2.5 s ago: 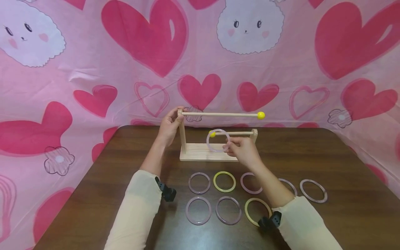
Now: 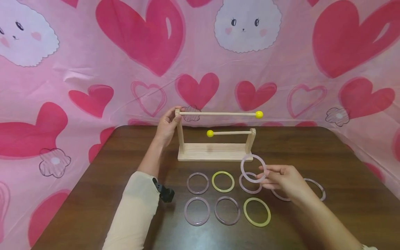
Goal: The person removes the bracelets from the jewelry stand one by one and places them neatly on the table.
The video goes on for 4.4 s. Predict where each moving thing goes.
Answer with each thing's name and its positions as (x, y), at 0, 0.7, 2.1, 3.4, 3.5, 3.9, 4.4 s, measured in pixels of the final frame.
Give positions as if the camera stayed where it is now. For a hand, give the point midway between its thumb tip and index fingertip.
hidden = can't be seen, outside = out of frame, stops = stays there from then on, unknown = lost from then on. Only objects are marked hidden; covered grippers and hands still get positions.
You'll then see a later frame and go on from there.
pale pink bangle bracelet: (253, 169) (263, 172) (276, 195) (293, 217) (292, 217) (294, 220) (291, 221)
right hand: (263, 172) (273, 176) (288, 196) (305, 217) stops

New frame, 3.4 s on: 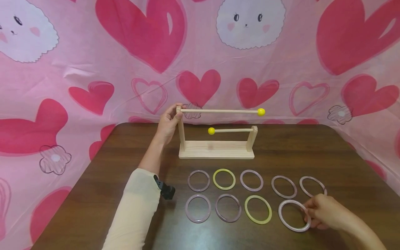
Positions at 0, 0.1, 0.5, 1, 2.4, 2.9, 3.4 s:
right hand: (307, 215) (307, 215) (309, 215) (309, 215) (288, 179) (280, 152) (272, 147)

